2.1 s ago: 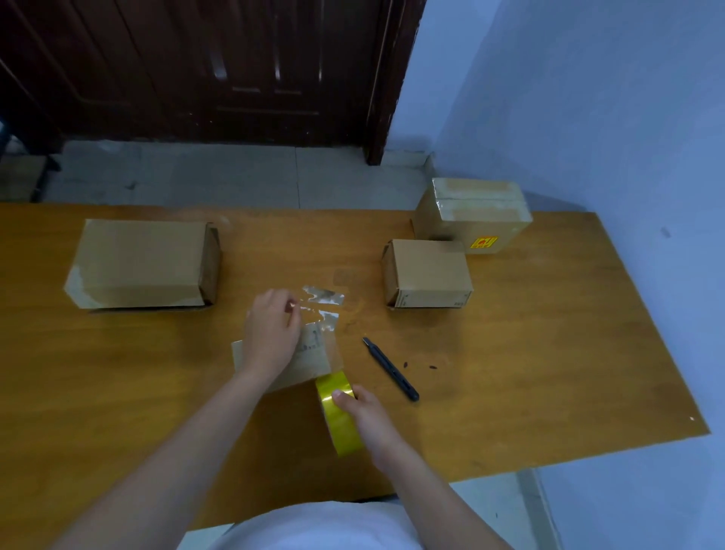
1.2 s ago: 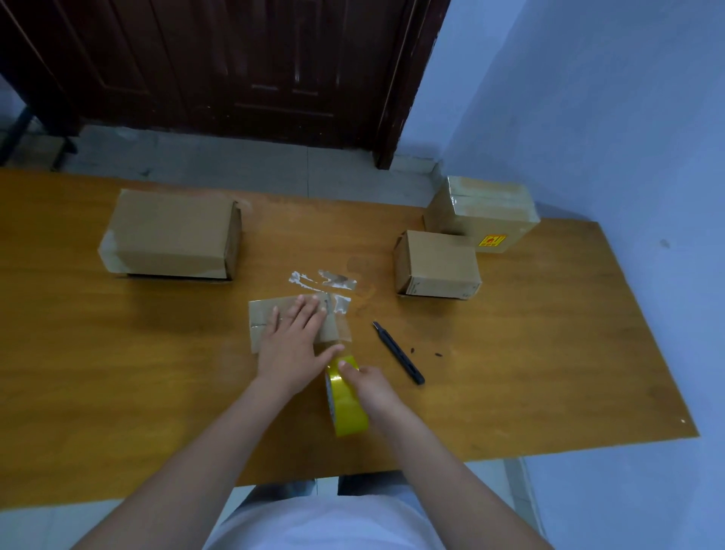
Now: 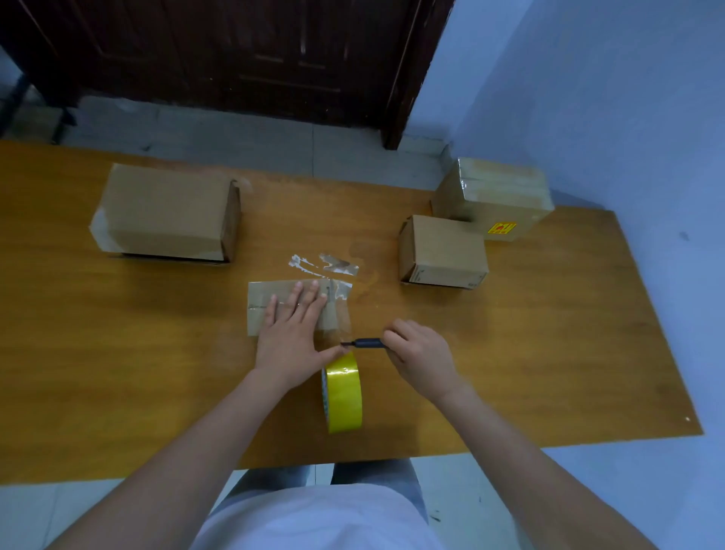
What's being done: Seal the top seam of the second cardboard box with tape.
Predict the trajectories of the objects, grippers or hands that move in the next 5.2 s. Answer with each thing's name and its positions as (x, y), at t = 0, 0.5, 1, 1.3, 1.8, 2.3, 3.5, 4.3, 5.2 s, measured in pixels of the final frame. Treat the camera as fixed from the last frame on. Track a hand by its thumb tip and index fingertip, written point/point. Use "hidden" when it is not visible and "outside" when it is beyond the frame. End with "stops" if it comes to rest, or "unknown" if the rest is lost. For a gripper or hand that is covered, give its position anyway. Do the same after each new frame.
yellow tape roll: (342, 390) (343, 390) (344, 393) (342, 392) (336, 395) (392, 436) (383, 390) (381, 381) (381, 378)
black utility knife: (381, 342) (402, 341) stops
left hand: (353, 344)/(322, 285) (353, 346)/(323, 285) (352, 347)/(324, 284) (343, 331)/(323, 285) (340, 322)/(322, 287) (324, 328)/(308, 304) (393, 355)/(379, 339) (381, 345)/(368, 333) (311, 304)/(292, 288)
right hand: (390, 342)/(390, 343) (415, 358)/(408, 347) (340, 346)/(324, 347) (329, 351)/(320, 345) (334, 353)/(325, 353) (370, 386)/(362, 393) (355, 328)/(346, 315) (370, 288)/(359, 285) (330, 290)/(323, 265)

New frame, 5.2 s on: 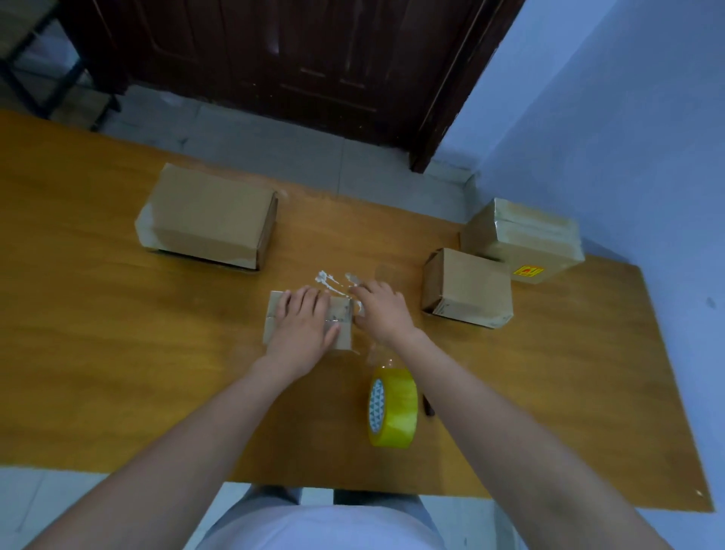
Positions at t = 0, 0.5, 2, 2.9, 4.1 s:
left hand: (336, 325)/(318, 305) (337, 316)/(322, 283) (337, 317)/(323, 286) (337, 317)/(323, 284) (273, 309)/(259, 306)
right hand: (356, 312)/(351, 286) (359, 303)/(359, 308) (349, 348)/(356, 342) (356, 357)/(362, 339) (343, 316)/(341, 319)

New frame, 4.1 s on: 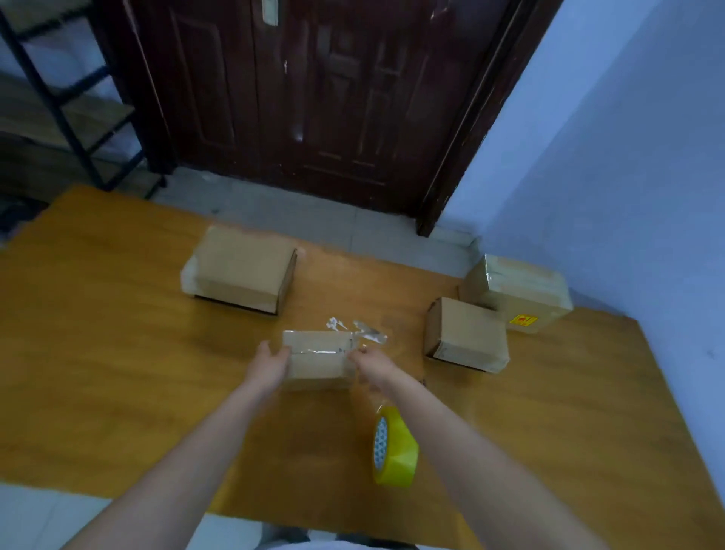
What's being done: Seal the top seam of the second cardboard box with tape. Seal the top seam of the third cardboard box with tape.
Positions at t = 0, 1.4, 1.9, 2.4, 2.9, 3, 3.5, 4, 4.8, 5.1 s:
small cardboard box: (316, 358) (534, 348) (541, 345) stops
medium cardboard box: (467, 335) (467, 335) (469, 334) (455, 325) (363, 330) stops
yellow tape roll: (395, 447) (395, 447) (395, 447) (395, 447) (395, 447) (395, 447) (397, 445) (398, 451) (474, 361) (531, 300)
left hand: (288, 346)/(276, 345) (550, 349)/(515, 323) (450, 310)/(428, 301) (435, 309)/(429, 316) (340, 305)/(327, 318) (335, 311)/(320, 326) (349, 312)/(347, 315) (383, 387)/(361, 396) (456, 280)/(455, 293) (438, 235)/(448, 250)
right hand: (350, 353)/(348, 358) (577, 353)/(573, 349) (515, 328)/(510, 323) (489, 325)/(492, 322) (390, 310)/(392, 322) (384, 315)/(387, 321) (394, 392)/(394, 402) (386, 394)/(384, 400) (460, 325)/(485, 279) (516, 309)/(499, 300)

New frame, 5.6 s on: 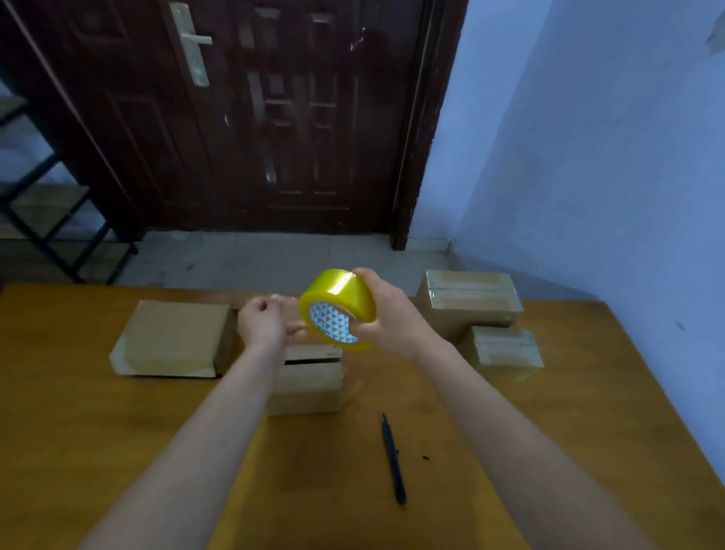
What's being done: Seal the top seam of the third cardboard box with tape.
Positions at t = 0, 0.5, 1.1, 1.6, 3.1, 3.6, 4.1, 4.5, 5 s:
medium cardboard box: (305, 380) (305, 380) (305, 380) (300, 377) (299, 390) (290, 382) stops
yellow tape roll: (338, 308) (374, 329) (363, 363) (351, 369) (348, 399) (345, 409) (358, 436) (367, 434) (365, 434)
black utility knife: (393, 458) (393, 458) (393, 458) (393, 458) (393, 458) (393, 458) (393, 458) (393, 458) (401, 414)
left hand: (276, 300)/(284, 304) (247, 312)/(257, 320) (244, 355)/(247, 357) (240, 358)/(244, 362) (257, 354)/(252, 352) (322, 419)/(293, 391) (345, 395)/(299, 364) (353, 400)/(301, 368) (358, 410)/(301, 370)
right hand: (348, 322)/(350, 266) (389, 340)/(362, 295) (372, 371)/(347, 344) (363, 369)/(337, 352) (358, 413)/(339, 380) (341, 430)/(341, 389) (336, 441)/(351, 406) (401, 436)/(406, 435) (398, 421)/(404, 416)

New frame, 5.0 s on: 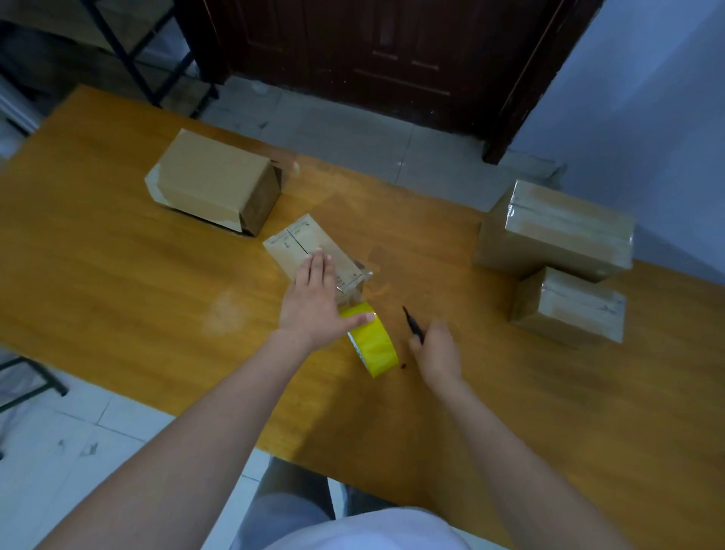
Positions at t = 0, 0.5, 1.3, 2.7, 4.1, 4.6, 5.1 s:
medium cardboard box: (314, 256) (314, 257) (314, 256) (314, 254) (259, 277) stops
yellow tape roll: (369, 339) (370, 340) (369, 338) (408, 400) (379, 361) (378, 354) (367, 324)
black utility knife: (419, 333) (389, 300) (430, 321) stops
left hand: (372, 312)/(325, 251) (374, 312)/(325, 250) (374, 312)/(326, 250) (346, 310)/(320, 278) (390, 305)/(377, 298) (390, 284)/(383, 295) (376, 240)/(371, 242)
right hand: (415, 338)/(423, 336) (395, 307)/(399, 302) (390, 296)/(388, 295) (379, 361)/(378, 366) (396, 284)/(391, 291) (369, 347)/(379, 364) (372, 319)/(367, 317)

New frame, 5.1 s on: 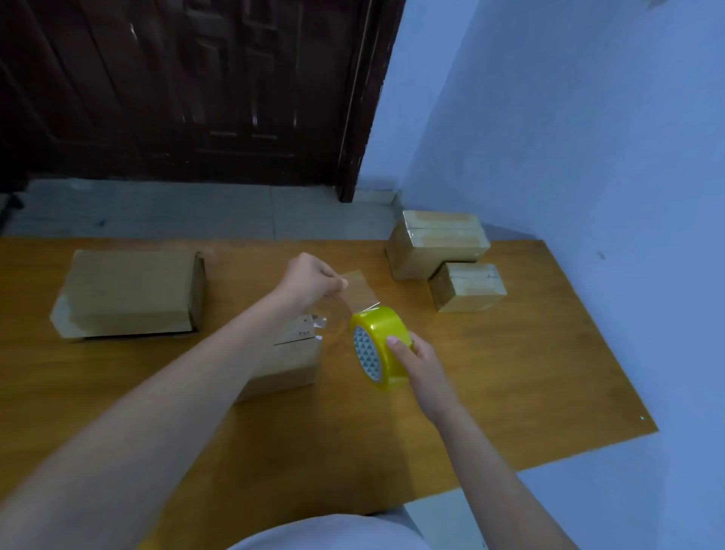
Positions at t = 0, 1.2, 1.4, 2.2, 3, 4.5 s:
medium cardboard box: (281, 359) (269, 351) (269, 349) (269, 349) (279, 355) (265, 348)
yellow tape roll: (381, 346) (348, 400) (342, 402) (337, 403) (333, 405) (331, 421)
left hand: (346, 284)/(342, 288) (307, 301)/(307, 303) (310, 297)/(310, 301) (305, 299)/(304, 305) (289, 313)/(273, 318) (331, 377)/(299, 338)
right hand: (385, 339)/(375, 342) (330, 366)/(335, 393) (324, 367)/(332, 397) (322, 374)/(329, 398) (320, 377)/(317, 397) (363, 344)/(368, 350)

